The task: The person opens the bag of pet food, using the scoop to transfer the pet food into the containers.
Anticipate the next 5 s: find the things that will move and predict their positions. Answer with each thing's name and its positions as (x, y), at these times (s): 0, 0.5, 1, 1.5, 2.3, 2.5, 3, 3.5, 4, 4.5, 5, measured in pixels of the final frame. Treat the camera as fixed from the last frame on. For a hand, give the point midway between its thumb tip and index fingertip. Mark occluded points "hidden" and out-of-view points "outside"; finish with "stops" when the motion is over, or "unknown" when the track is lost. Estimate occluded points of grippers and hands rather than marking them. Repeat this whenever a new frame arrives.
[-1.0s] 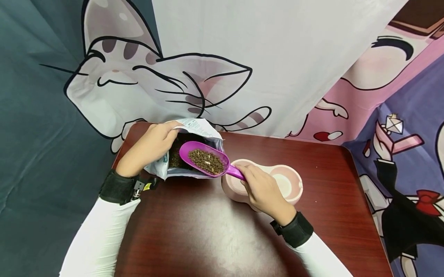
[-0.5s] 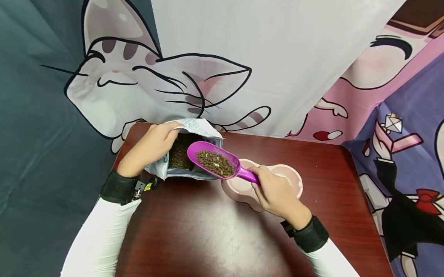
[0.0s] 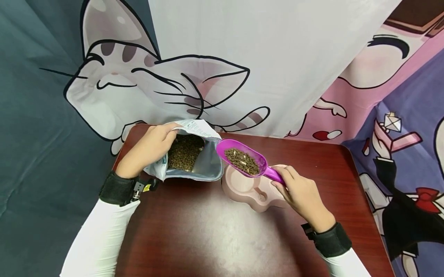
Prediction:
purple plastic scoop: (247, 161) (279, 163) (295, 174) (299, 181) (300, 182) (299, 182) (298, 181) (298, 180) (300, 180) (303, 176) (297, 171)
right hand: (267, 175) (299, 177) (315, 187) (320, 191) (318, 186) (318, 186) (315, 183) (313, 182) (313, 179) (320, 175) (318, 174)

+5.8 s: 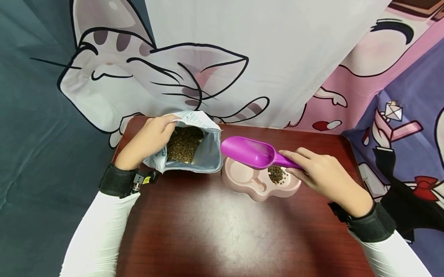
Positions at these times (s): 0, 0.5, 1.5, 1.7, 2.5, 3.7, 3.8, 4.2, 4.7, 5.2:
purple plastic scoop: (255, 154) (223, 153) (204, 154) (199, 154) (188, 151) (182, 148) (182, 148) (183, 149) (190, 146) (199, 149)
right hand: (277, 162) (245, 157) (213, 154) (208, 154) (195, 151) (188, 149) (188, 150) (189, 151) (200, 153) (219, 162)

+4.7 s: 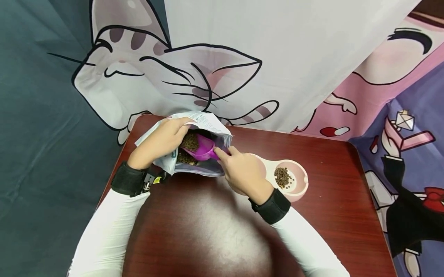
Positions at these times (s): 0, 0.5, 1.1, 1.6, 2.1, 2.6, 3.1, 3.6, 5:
purple plastic scoop: (201, 147) (210, 150) (213, 152) (217, 159) (251, 160) (268, 170) (269, 180) (267, 179) (268, 174)
right hand: (210, 154) (229, 164) (234, 170) (241, 172) (273, 177) (290, 186) (287, 188) (286, 186) (287, 180)

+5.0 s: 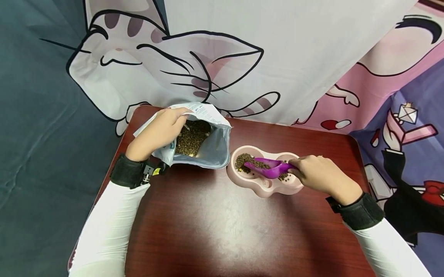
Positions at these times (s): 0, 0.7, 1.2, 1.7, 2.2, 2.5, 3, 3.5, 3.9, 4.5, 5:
purple plastic scoop: (268, 168) (267, 169) (280, 158) (305, 147) (319, 151) (327, 155) (327, 161) (328, 166) stops
right hand: (287, 173) (284, 172) (299, 164) (318, 163) (326, 167) (332, 171) (327, 180) (319, 185) (313, 187) (310, 187) (320, 181)

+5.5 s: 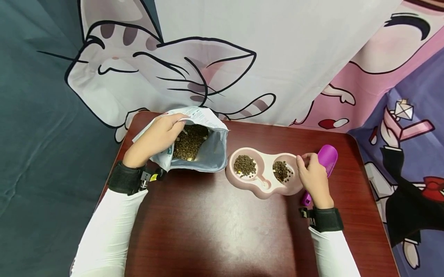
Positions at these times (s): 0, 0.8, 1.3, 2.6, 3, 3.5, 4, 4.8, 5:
teal pet food bag: (189, 140) (191, 141) (192, 140) (223, 129) (223, 129) (224, 128) (224, 127) (229, 136) (228, 135)
pink double pet bowl: (266, 173) (266, 173) (266, 173) (265, 173) (266, 175) (267, 175) (267, 175) (271, 184) (270, 184)
left hand: (182, 119) (186, 125) (178, 124) (202, 93) (192, 127) (192, 118) (184, 106) (181, 111) (180, 110)
right hand: (296, 156) (234, 140) (217, 141) (254, 126) (256, 123) (250, 112) (262, 107) (270, 123) (268, 120)

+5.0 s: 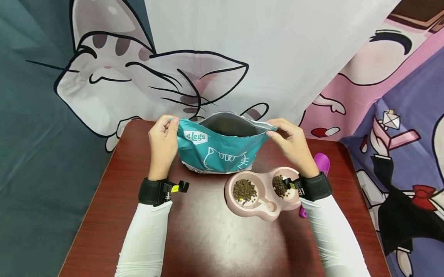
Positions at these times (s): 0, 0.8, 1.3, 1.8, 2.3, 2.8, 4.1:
left hand: (173, 119) (170, 117) (170, 118) (170, 118) (169, 118) (170, 118) (184, 124)
right hand: (260, 129) (258, 124) (255, 127) (255, 126) (253, 125) (249, 129) (248, 132)

